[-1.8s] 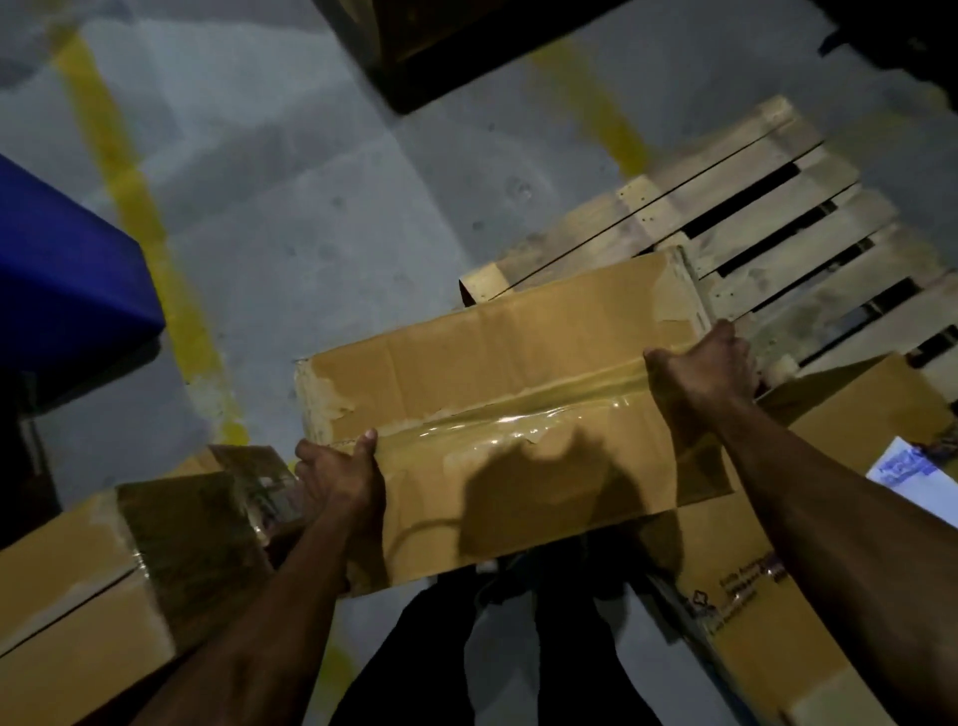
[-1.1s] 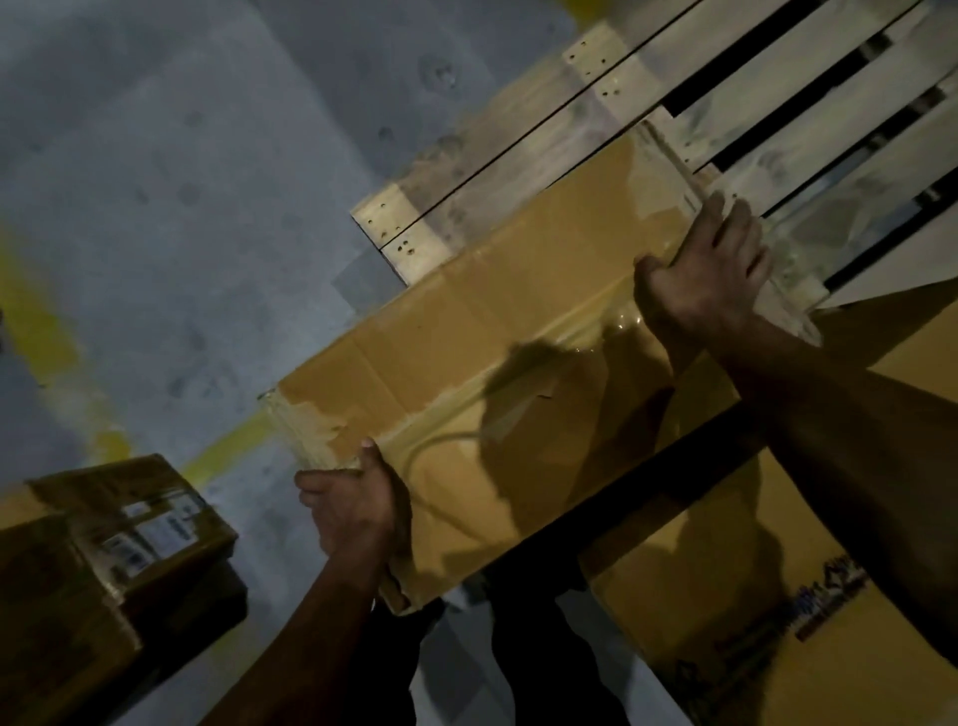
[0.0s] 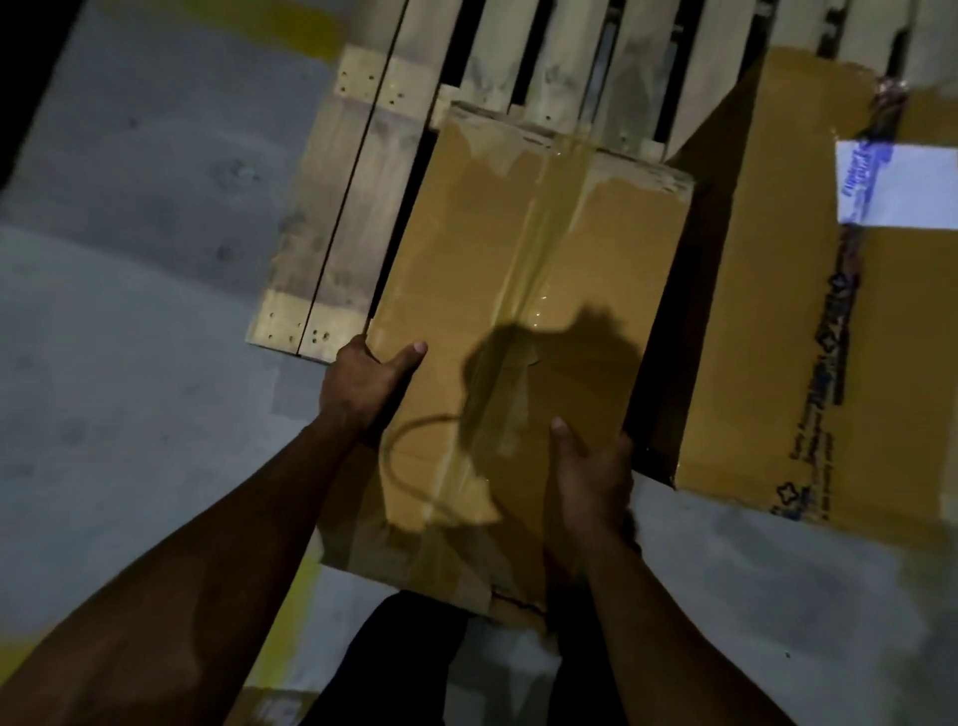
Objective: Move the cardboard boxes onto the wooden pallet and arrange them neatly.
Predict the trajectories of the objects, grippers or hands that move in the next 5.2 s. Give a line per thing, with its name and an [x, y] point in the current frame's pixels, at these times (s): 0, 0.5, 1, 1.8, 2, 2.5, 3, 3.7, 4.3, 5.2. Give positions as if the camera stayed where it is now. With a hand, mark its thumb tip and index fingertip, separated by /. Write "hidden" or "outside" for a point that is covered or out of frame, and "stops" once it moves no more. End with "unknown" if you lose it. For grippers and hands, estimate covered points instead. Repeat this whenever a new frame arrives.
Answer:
brown cardboard box with yellowish tape: [509, 359] [546, 331] [585, 269] [600, 254] [599, 258] [596, 249] [594, 246] [621, 273] stops
left hand: [421, 340]/[388, 349] [466, 293]/[431, 313] [512, 258]/[465, 239] [499, 404]/[449, 324] [518, 440]/[437, 353] [515, 431]/[448, 331] [496, 427]/[447, 342] outside unknown
right hand: [560, 418]/[610, 422] [604, 368]/[661, 375] [650, 318]/[714, 309] [623, 481]/[667, 425] [604, 514]/[654, 437] [627, 513]/[653, 437] [616, 482]/[654, 426] outside/[414, 643] unknown

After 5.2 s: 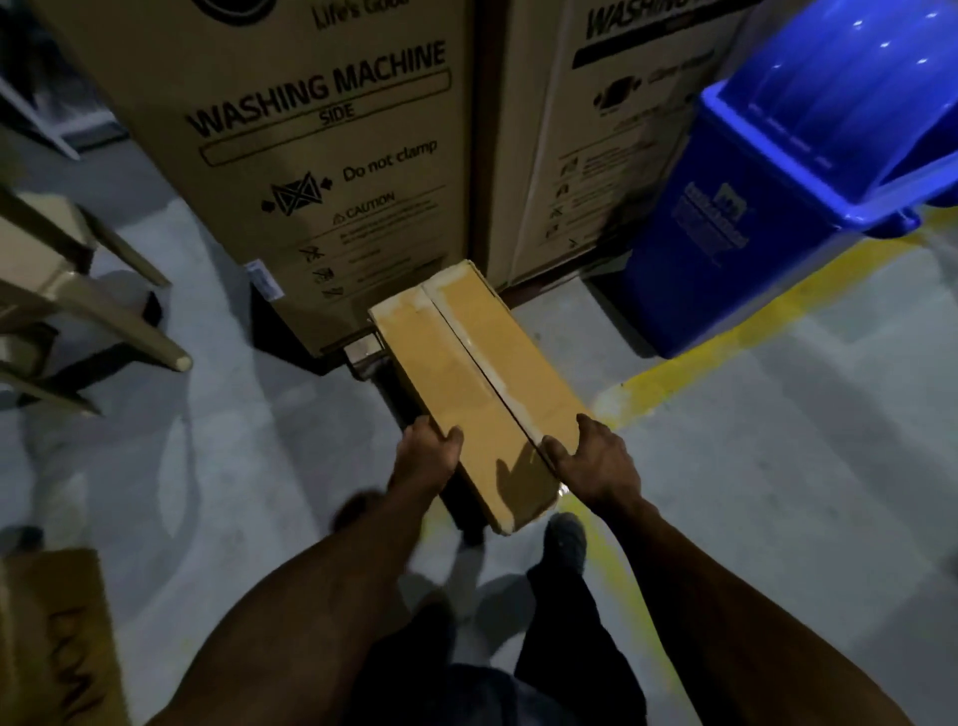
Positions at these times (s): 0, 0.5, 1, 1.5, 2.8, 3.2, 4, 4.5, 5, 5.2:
narrow brown cardboard box with clear tape: [482, 389] [472, 408] [464, 417] [497, 398] [836, 623] outside outside outside outside outside
left hand: [457, 422]/[424, 420] [453, 406]/[427, 432] [441, 397]/[437, 434] [471, 364]/[475, 390] [941, 597]/[821, 558] outside outside outside outside outside
right hand: [548, 434]/[582, 424] [541, 396]/[564, 397] [529, 393]/[557, 390] [573, 376]/[595, 389] outside outside outside outside outside outside

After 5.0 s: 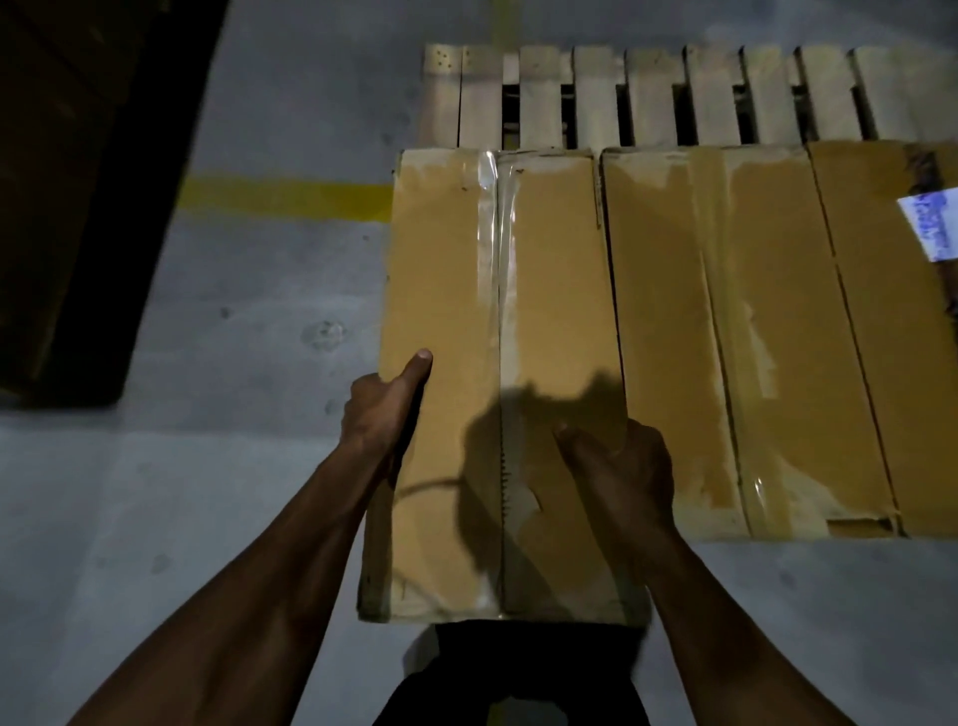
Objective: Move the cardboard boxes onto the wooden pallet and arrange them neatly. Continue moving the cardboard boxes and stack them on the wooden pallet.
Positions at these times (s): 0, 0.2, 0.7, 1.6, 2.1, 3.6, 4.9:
narrow brown cardboard box with clear tape: [501, 382] [511, 367] [519, 348] [525, 343] [537, 337] [671, 627] hidden
left hand: [425, 344]/[403, 384] [440, 337]/[421, 372] [458, 336]/[445, 354] [454, 336]/[442, 352] [523, 457]/[476, 395] outside outside
right hand: [560, 417]/[593, 428] [559, 400]/[592, 411] [569, 412]/[618, 384] [577, 404]/[628, 373] [574, 535]/[615, 464] outside unknown

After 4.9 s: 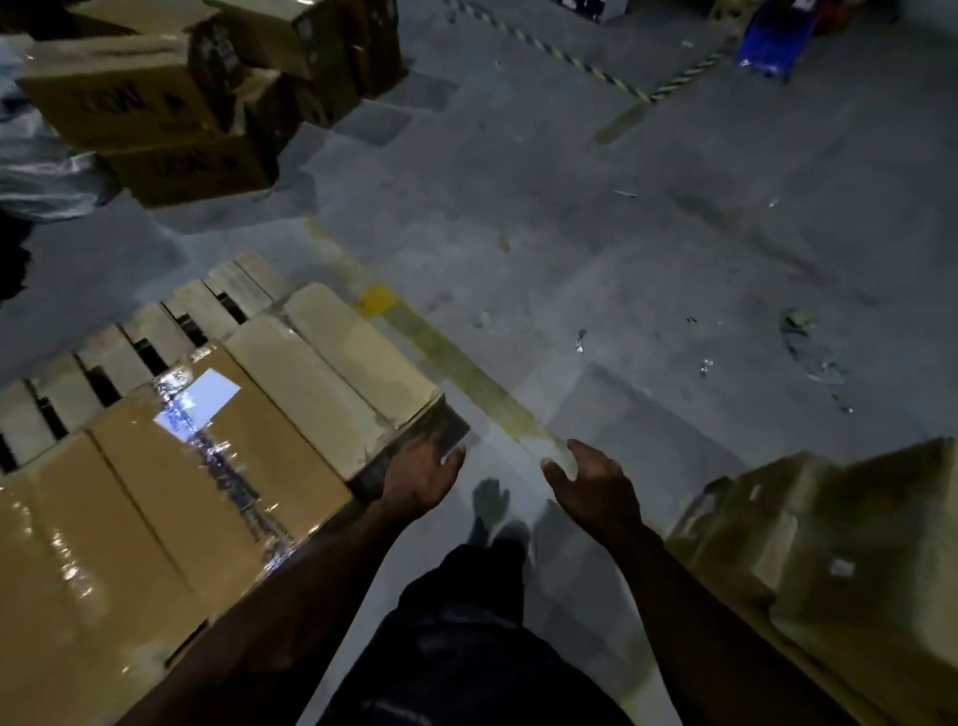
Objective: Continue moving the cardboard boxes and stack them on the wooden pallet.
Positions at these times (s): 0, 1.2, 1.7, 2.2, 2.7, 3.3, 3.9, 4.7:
beige cardboard box with orange Mi tape: [277, 22] [277, 22] [277, 22] [277, 22] [274, 21] [297, 92] [309, 105] [300, 58]
left hand: [463, 444]/[446, 451] [459, 81]/[444, 99] outside/[387, 14] outside outside outside outside/[261, 23] outside
right hand: [542, 458]/[570, 453] [493, 61]/[497, 65] outside outside outside outside outside outside

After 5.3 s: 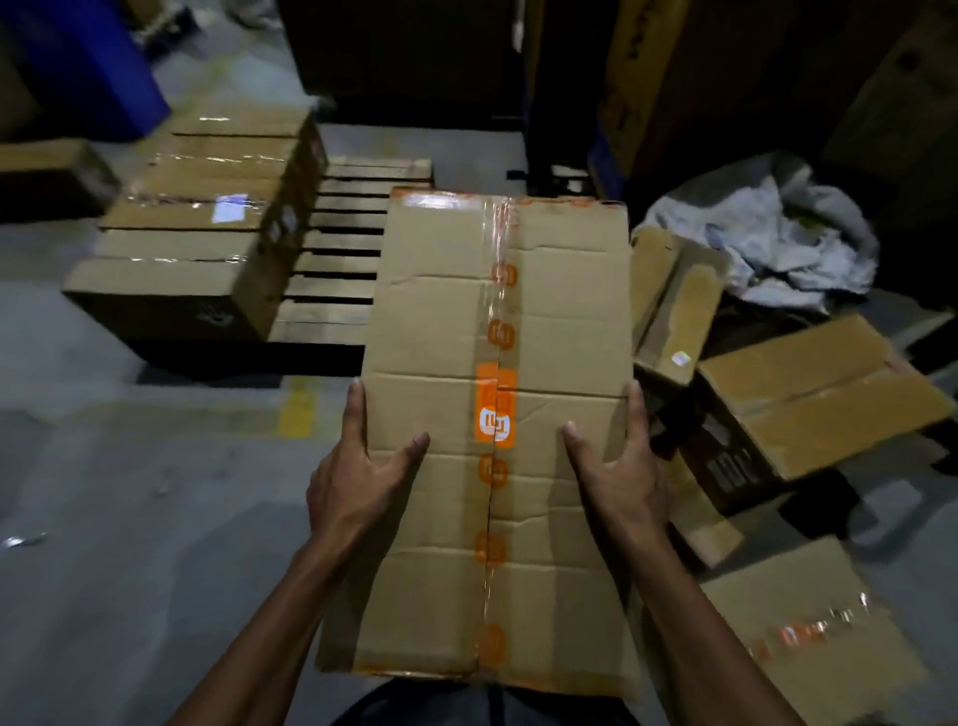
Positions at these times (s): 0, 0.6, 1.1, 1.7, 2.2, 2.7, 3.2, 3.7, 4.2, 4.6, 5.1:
beige cardboard box with orange Mi tape: [494, 419] [417, 282] [347, 190] [321, 163] [333, 193] [352, 245] [340, 263] [334, 267] [332, 262] [337, 249] [338, 246]
left hand: [423, 438]/[350, 375] [356, 249]/[295, 245] [284, 152]/[237, 153] [290, 149]/[251, 163] [312, 182]/[281, 203] [341, 249]/[321, 267] [341, 273]/[323, 288] [338, 283]/[318, 296] [342, 275]/[325, 293] [405, 272]/[378, 297] [398, 289]/[364, 285]
right hand: [570, 421]/[643, 378] [459, 216]/[492, 186] [368, 129]/[395, 108] [329, 103]/[329, 85] [325, 142]/[320, 130] [345, 208]/[338, 199] [342, 235]/[332, 223] [338, 245]/[328, 233] [350, 247]/[339, 243] [403, 254]/[376, 248] [409, 260]/[376, 247]

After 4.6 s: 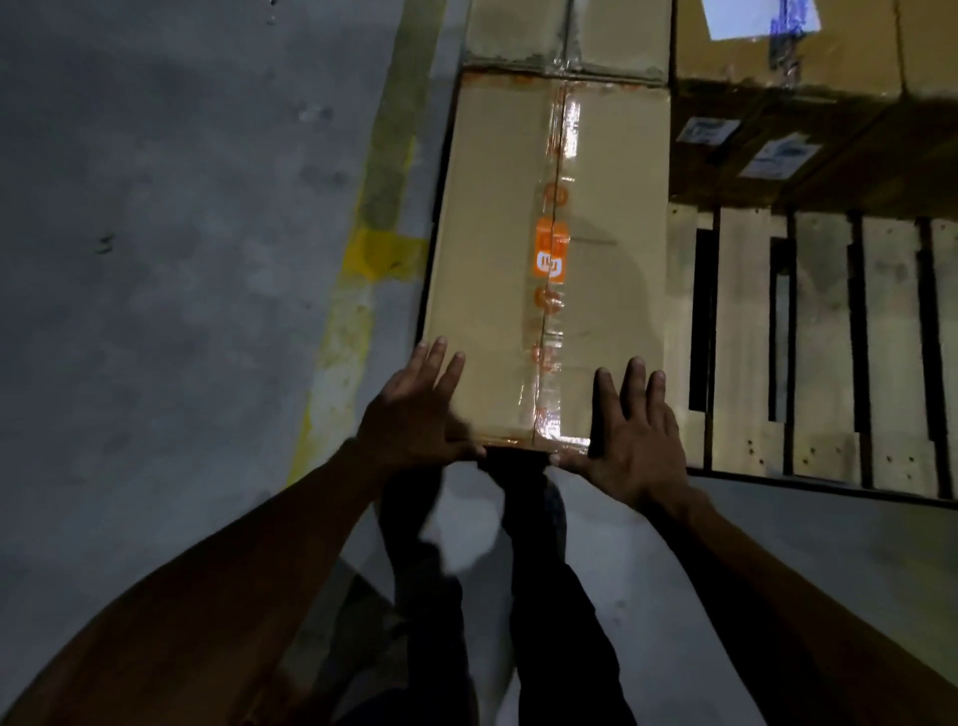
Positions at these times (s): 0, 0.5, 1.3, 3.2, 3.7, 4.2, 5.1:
beige cardboard box with orange Mi tape: [549, 262] [549, 267] [545, 263] [554, 147] hidden hidden hidden
left hand: [487, 449]/[449, 374] [456, 425]/[459, 339] [427, 461]/[438, 366] unknown
right hand: [547, 447]/[610, 366] [562, 456]/[611, 364] [555, 450]/[605, 359] outside outside unknown

